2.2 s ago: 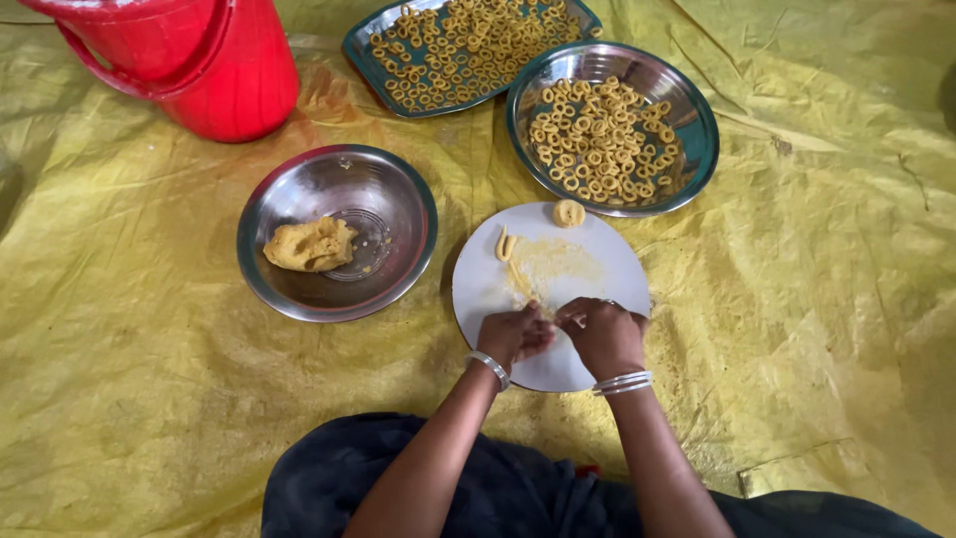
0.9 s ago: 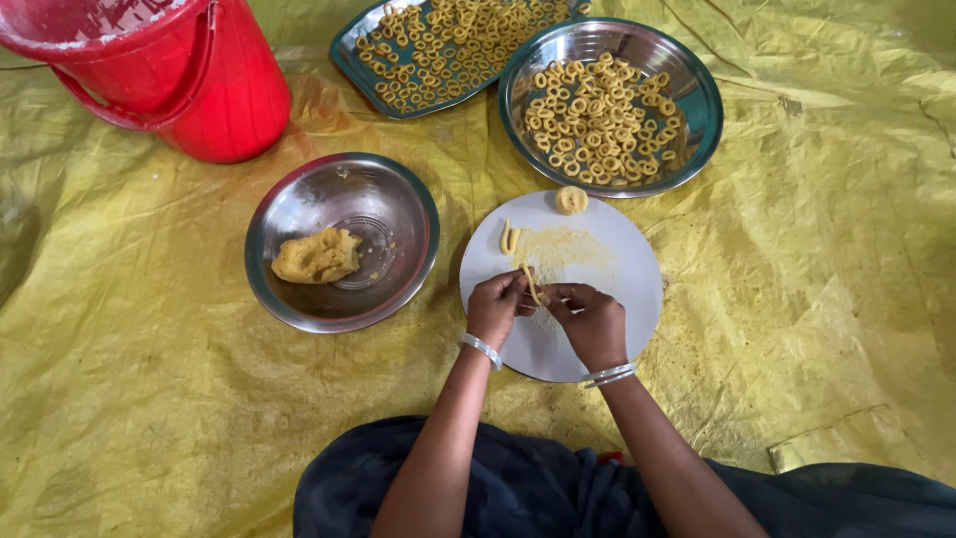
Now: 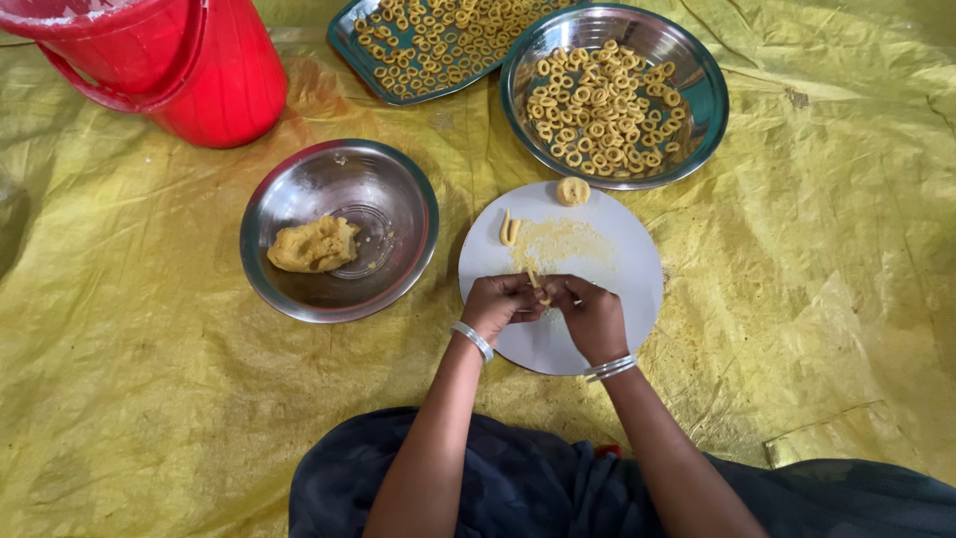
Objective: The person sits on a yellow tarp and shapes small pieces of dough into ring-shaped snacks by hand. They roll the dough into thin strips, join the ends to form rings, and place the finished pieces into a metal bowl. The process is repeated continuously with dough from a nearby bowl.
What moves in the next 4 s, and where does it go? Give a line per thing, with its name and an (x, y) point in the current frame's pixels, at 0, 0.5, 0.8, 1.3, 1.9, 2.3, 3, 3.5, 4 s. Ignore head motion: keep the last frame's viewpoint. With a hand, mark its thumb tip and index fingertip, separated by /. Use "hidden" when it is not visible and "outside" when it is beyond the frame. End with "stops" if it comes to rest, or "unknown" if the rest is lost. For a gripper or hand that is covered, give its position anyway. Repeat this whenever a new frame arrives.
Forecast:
thin yellow dough strip: (536, 282) (533, 290) (534, 290) (551, 277) (552, 275) (554, 273) (547, 279) (535, 288) (528, 283)
left hand: (538, 293)/(541, 284) (536, 307)/(509, 262) (538, 306)/(512, 259) (538, 296)/(540, 275) (534, 288)/(531, 265) (542, 300)/(547, 274) (522, 269)/(529, 279) (513, 298)/(510, 323) (520, 282)/(523, 278)
right hand: (553, 287)/(549, 276) (557, 304)/(535, 294) (557, 298)/(546, 291) (583, 276)/(582, 254) (577, 279)/(575, 262) (562, 281)/(544, 292) (629, 215)/(632, 207) (577, 286)/(562, 267) (543, 294)/(542, 282)

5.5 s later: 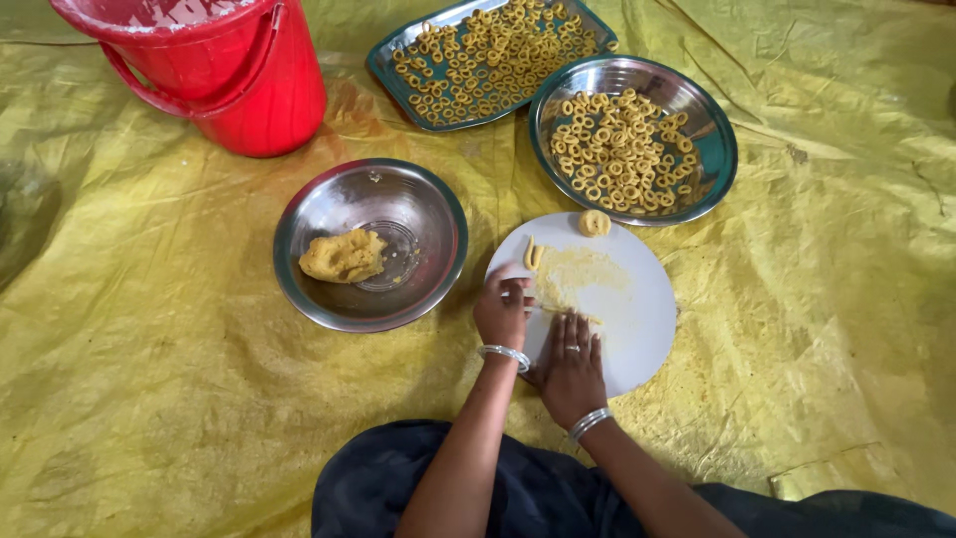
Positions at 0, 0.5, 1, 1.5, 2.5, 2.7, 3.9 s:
thin yellow dough strip: (559, 311) (573, 315) (587, 318) (561, 290) (566, 307) (566, 307) (590, 314)
left hand: (515, 278)/(514, 261) (488, 269)/(453, 259) (481, 269)/(454, 261) (482, 268)/(457, 259) (487, 268)/(463, 259) (488, 268)/(465, 261) (533, 289)/(535, 281)
right hand: (528, 358)/(564, 311) (532, 360)/(565, 312) (534, 343)/(559, 299) (545, 323)/(579, 283) (554, 347)/(591, 306) (564, 349)/(607, 311) (627, 329)/(623, 314)

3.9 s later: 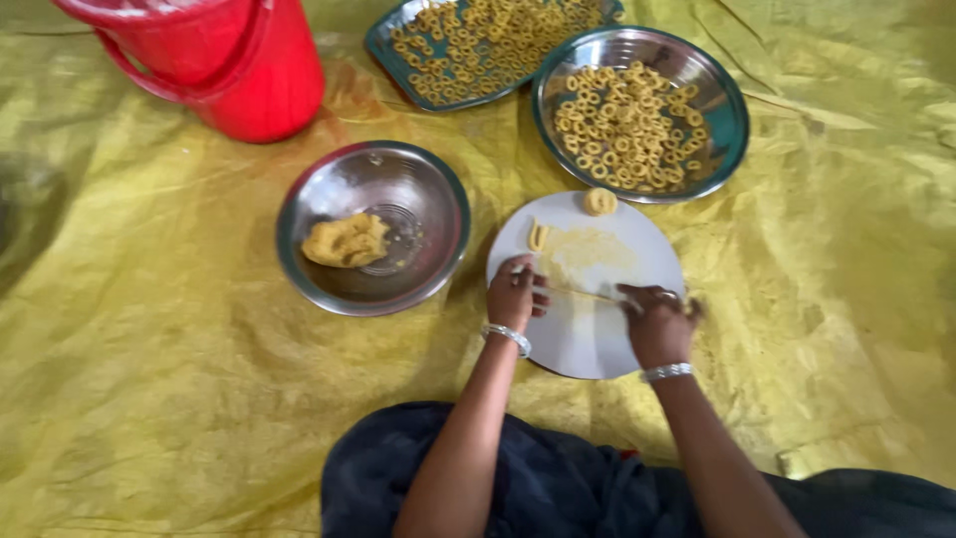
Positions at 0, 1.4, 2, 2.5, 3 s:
left hand: (529, 268)/(532, 260) (567, 288)/(570, 275) (562, 279)/(570, 281) (570, 291)/(557, 265) (576, 301)/(556, 271)
right hand: (622, 308)/(620, 293) (593, 286)/(589, 285) (586, 292)/(587, 285) (582, 295)/(588, 282) (596, 303)/(591, 293)

